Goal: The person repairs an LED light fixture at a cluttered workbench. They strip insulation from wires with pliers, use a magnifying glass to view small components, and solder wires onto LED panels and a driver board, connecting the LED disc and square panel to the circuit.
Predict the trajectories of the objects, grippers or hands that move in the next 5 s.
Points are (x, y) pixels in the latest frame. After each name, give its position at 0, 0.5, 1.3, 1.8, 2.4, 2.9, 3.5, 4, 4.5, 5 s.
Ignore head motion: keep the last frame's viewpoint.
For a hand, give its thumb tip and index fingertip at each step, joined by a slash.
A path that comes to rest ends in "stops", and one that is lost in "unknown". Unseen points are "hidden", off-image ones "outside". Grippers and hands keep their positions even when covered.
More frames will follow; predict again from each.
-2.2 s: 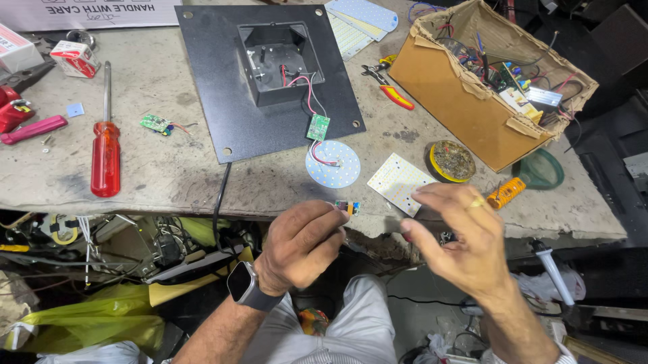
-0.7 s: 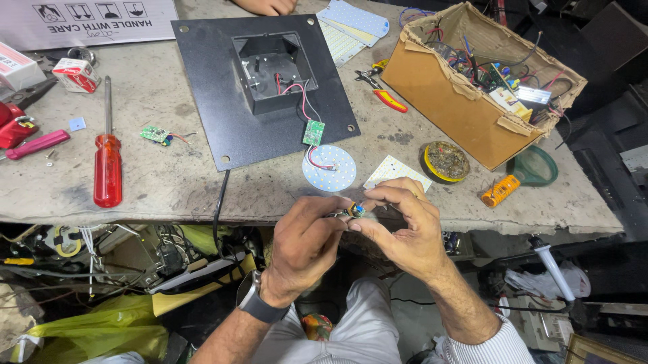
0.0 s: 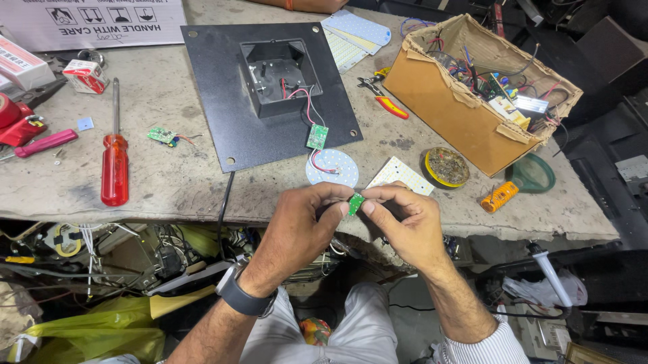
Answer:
small driver board with white leads: (354, 204) (352, 205) (350, 204) (351, 204) (352, 199) (356, 186) (357, 183) (358, 180) stops
green magnifying glass with orange handle: (519, 181) (519, 181) (527, 182) (544, 206) (473, 243) (397, 267) (395, 254) (399, 254) (391, 257) (390, 255)
left hand: (346, 207)/(351, 194) (351, 215)/(354, 195) (350, 212)/(352, 194) (351, 215)/(352, 193) (352, 211)/(352, 190) (364, 199)/(366, 182) (371, 194)/(365, 176) (362, 194)/(350, 185) (349, 187)/(352, 167) (347, 185)/(346, 172)
right hand: (368, 206)/(366, 196) (374, 214)/(372, 202) (492, 188)/(512, 194) (540, 222)/(589, 208) (463, 268)/(462, 248) (383, 304)/(388, 269) (379, 288)/(388, 257) (385, 288)/(396, 251) (379, 291)/(388, 252) (377, 288)/(386, 249)

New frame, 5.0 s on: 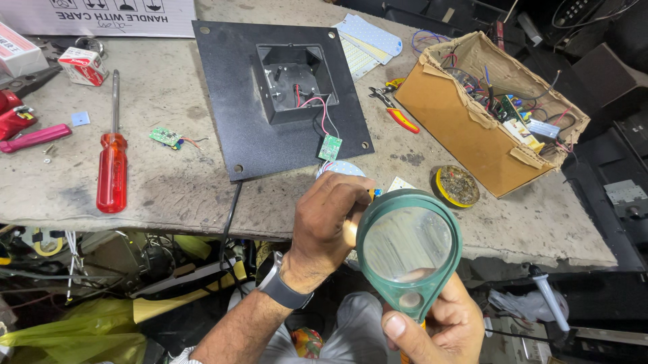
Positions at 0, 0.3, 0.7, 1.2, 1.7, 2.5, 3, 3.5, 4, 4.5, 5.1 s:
small driver board with white leads: (374, 193) (373, 193) (373, 191) (373, 192) hidden hidden (312, 184) stops
green magnifying glass with orange handle: (410, 283) (408, 282) (407, 280) (405, 279) hidden hidden hidden hidden hidden hidden (532, 207)
white cable sheath: hidden hidden hidden hidden hidden hidden hidden hidden (122, 265) (214, 336) (117, 316)
left hand: (364, 203)/(366, 191) (363, 203)/(362, 197) (362, 202)/(360, 196) (364, 207)/(367, 190) (347, 221)/(355, 213) (316, 250)/(298, 237) (97, 230)/(101, 232) (90, 236)/(98, 232) (127, 298)/(142, 284) outside (129, 328)/(133, 307)
right hand: (392, 314)/(399, 272) (390, 314)/(400, 266) (390, 312)/(398, 272) (389, 311)/(397, 273) (448, 251)/(460, 226) (334, 327)/(331, 305) (322, 352)/(322, 335) (350, 316)/(356, 304) outside/(237, 350) (186, 280)/(177, 289) (287, 309)/(277, 301)

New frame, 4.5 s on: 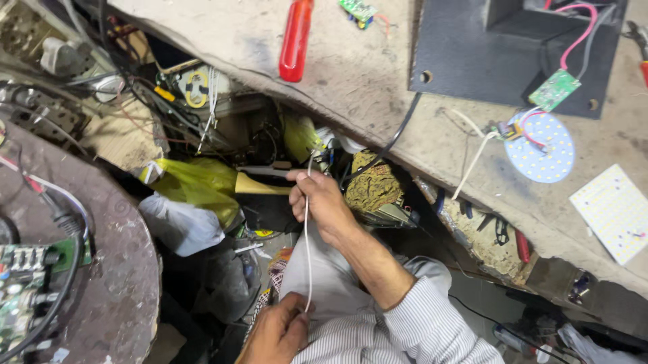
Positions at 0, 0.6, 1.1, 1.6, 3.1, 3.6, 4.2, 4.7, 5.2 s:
white cable sheath: (307, 238) (240, 183) (255, 200) (303, 197) (277, 209) (295, 204) (315, 212) (320, 216) (317, 219)
red and yellow wire stripper pliers: (642, 51) (642, 51) (637, 36) hidden (335, 273) (327, 280) (328, 274) stops
left hand: (300, 311)/(307, 300) (247, 198)/(252, 181) (253, 210)/(249, 197) (289, 214)/(298, 202) (273, 218)/(285, 205) (293, 233)/(311, 227) (292, 243)/(299, 242) (295, 244)/(297, 249) (295, 249)/(297, 250)
right hand: (299, 177)/(287, 182) (434, 262)/(425, 248) (638, 50)/outside unknown

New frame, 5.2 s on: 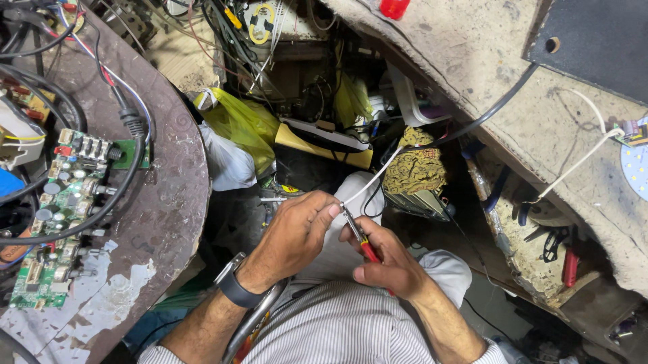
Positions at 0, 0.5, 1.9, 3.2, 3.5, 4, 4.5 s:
white cable sheath: (367, 183) (359, 203) (331, 187) (352, 205) (352, 210) (345, 224) (405, 211)
thin red and white wire pair: hidden hidden (326, 120) (387, 144) (391, 156) (386, 160) (338, 233)
red and yellow wire stripper pliers: (364, 246) (358, 256) (351, 263) (351, 256) (353, 261) (362, 270) (383, 269)
left hand: (338, 207)/(339, 210) (352, 244)/(317, 236) (325, 204)/(336, 198) (329, 226)/(327, 226) (329, 229)/(327, 232) (351, 265)/(320, 249) (306, 249)/(282, 263)
right hand: (363, 274)/(348, 241) (353, 278)/(345, 255) (355, 295)/(313, 233) (348, 283)/(346, 253) (350, 293)/(339, 248) (363, 295)/(349, 266) (382, 277)/(375, 259)

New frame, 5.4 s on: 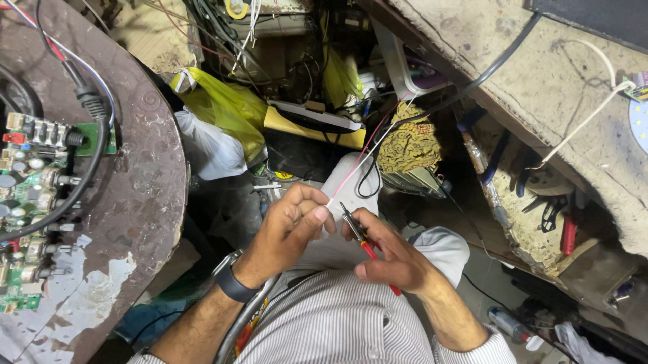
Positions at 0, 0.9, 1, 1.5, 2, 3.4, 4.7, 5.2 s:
white cable sheath: (330, 203) (308, 278) (302, 280) (335, 231) outside outside stops
thin red and white wire pair: (359, 164) (370, 203) (363, 202) (323, 128) (331, 127) (398, 178) (420, 225) (416, 225)
red and yellow wire stripper pliers: (366, 246) (379, 260) (377, 264) (389, 291) outside (474, 258) (446, 283) (433, 278)
left hand: (323, 211)/(326, 204) (336, 242)/(365, 213) (336, 245)/(365, 214) (341, 209)/(344, 166) (327, 184)/(339, 153) (436, 232)/(443, 221) (434, 232)/(437, 233) (430, 234)/(434, 234)
right hand: (367, 276)/(346, 235) (390, 287)/(337, 251) (387, 291)/(347, 263) (414, 323)/(335, 262) outside/(634, 358) (443, 236)/(472, 233) (425, 311)/(448, 245) (422, 308)/(422, 264)

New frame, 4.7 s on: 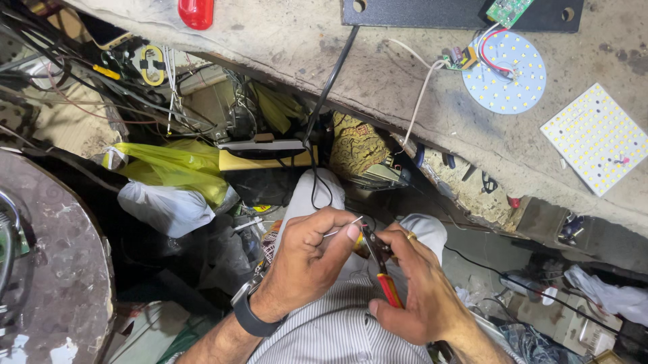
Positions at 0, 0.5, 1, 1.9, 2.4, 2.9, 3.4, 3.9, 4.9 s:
thin red and white wire pair: (342, 227) (340, 228) (321, 222) (334, 239) (336, 243) (337, 262) (317, 200) (509, 197) outside
red and yellow wire stripper pliers: (383, 273) (380, 270) (396, 282) (371, 275) (373, 277) (392, 302) outside outside outside
left hand: (354, 231)/(360, 230) (353, 233)/(359, 231) (329, 227)/(331, 218) (349, 239)/(348, 233) (349, 242)/(352, 235) (335, 256)/(336, 248) (316, 211)/(317, 207) (473, 200)/(482, 188) outside
right hand: (378, 305)/(379, 237) (380, 302)/(371, 260) (384, 316)/(394, 263) (364, 300)/(369, 254) (365, 306)/(369, 257) (407, 309)/(417, 268) outside outside outside

